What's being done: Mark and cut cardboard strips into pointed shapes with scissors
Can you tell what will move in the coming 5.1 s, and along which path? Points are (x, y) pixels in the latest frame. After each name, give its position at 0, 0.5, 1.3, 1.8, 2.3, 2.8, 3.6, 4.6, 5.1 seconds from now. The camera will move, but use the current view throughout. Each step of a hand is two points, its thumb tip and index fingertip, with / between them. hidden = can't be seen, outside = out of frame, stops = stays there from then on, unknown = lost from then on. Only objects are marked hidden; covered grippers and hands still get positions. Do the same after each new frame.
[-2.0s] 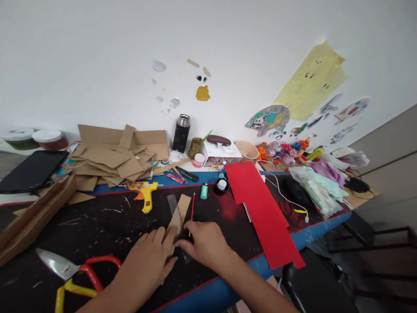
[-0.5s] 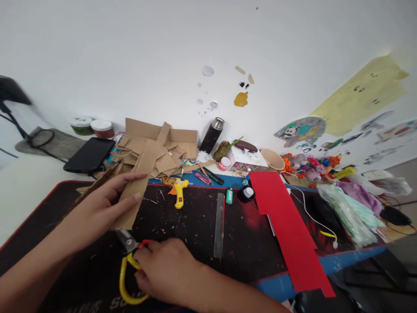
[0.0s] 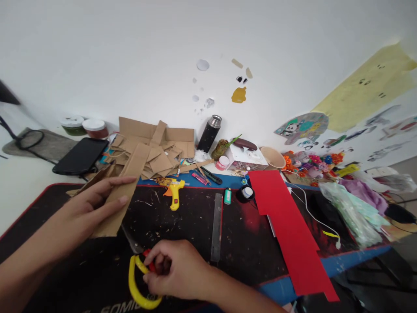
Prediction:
long brown cardboard strip: (124, 189) (131, 198) (166, 197) (176, 259) (176, 259) (176, 259) (186, 256) (175, 182) (175, 189)
scissors with red and yellow handles: (138, 256) (170, 221) (207, 187) (218, 184) (216, 189) (215, 189) (214, 190) (218, 188) (212, 190)
left hand: (137, 191)/(137, 179) (144, 199)/(147, 191) (174, 214)/(179, 207) (170, 225)/(164, 230) (180, 201)/(164, 208) (179, 202)/(162, 213) (176, 273)/(180, 255) (187, 171)/(180, 166) (189, 180)/(182, 172)
right hand: (137, 286)/(144, 267) (171, 228)/(174, 226) (205, 184)/(198, 197) (214, 181)/(211, 189) (211, 183)/(208, 190) (209, 184)/(207, 191) (207, 186)/(205, 190) (214, 184)/(208, 190) (208, 191)/(204, 189)

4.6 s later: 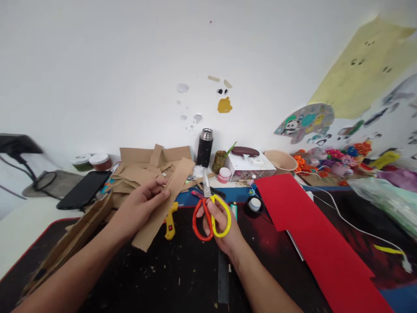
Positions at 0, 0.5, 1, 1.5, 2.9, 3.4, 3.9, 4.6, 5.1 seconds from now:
long brown cardboard strip: (164, 203) (165, 211) (164, 213) (174, 217) (167, 214) (158, 193) (157, 187) (121, 166) (130, 172)
scissors with red and yellow handles: (209, 203) (202, 206) (198, 210) (192, 220) (207, 214) (208, 216) (206, 221) (181, 238) (183, 237)
left hand: (174, 189)/(171, 185) (177, 199)/(174, 191) (175, 198)/(170, 194) (179, 206)/(178, 204) (155, 209)/(164, 206) (154, 194)/(151, 199) (174, 196)/(168, 213) (136, 173)/(134, 182) (149, 180)/(148, 190)
right hand: (206, 199)/(205, 208) (199, 209)/(199, 207) (207, 212)/(193, 212) (191, 223)/(186, 222) (196, 208)/(195, 206) (197, 207)/(199, 208) (192, 213)/(194, 215) (164, 248)/(165, 240) (166, 244)/(166, 239)

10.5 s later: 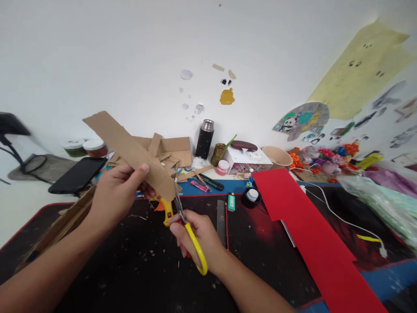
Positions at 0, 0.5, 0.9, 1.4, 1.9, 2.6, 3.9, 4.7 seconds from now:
long brown cardboard strip: (131, 154) (132, 155) (133, 156) (135, 159) (136, 159) (136, 158) (140, 163) (143, 164)
left hand: (151, 167)/(150, 175) (151, 167)/(149, 175) (151, 168)/(149, 177) (153, 168)/(151, 177) (152, 168)/(151, 179) (156, 172)/(154, 181) stops
right hand: (167, 225)/(170, 226) (167, 225)/(172, 231) (170, 225)/(173, 234) (174, 227)/(174, 236) (170, 227)/(172, 236) (162, 233)/(168, 230) (174, 223)/(180, 238) (174, 225)/(181, 237)

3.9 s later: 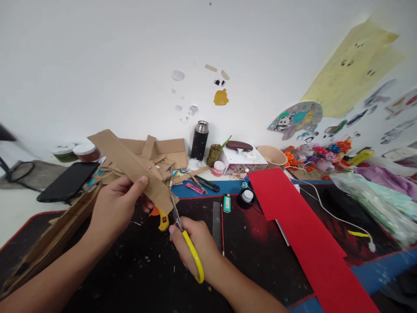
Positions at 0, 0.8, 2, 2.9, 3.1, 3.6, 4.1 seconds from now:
right hand: (169, 229)/(175, 243) (169, 230)/(176, 242) (156, 241)/(164, 240) (167, 229)/(176, 244) (169, 230)/(175, 245) (169, 230)/(172, 244) (160, 239)/(168, 244)

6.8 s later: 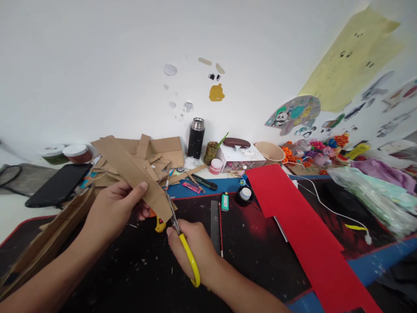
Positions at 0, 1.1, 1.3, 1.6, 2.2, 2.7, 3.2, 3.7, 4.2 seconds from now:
long brown cardboard strip: (134, 176) (136, 175) (134, 174) (136, 176) (143, 181) (147, 184) (138, 176) (157, 178) (155, 178)
scissors with red and yellow handles: (179, 230) (176, 232) (178, 231) (177, 231) (179, 231) (181, 233) (196, 214) (188, 221) (188, 222)
left hand: (155, 184)/(148, 197) (153, 187)/(147, 195) (154, 187)/(147, 195) (155, 188)/(147, 198) (160, 190)/(153, 203) (166, 192)/(157, 204) (157, 184)/(154, 195) (163, 187)/(162, 204) (155, 184)/(173, 183)
right hand: (167, 232)/(172, 247) (166, 232)/(173, 245) (165, 234)/(170, 246) (158, 238)/(166, 246) (163, 235)/(167, 242) (163, 229)/(168, 239) (186, 204)/(180, 214) (171, 216)/(176, 225) (173, 218)/(176, 228)

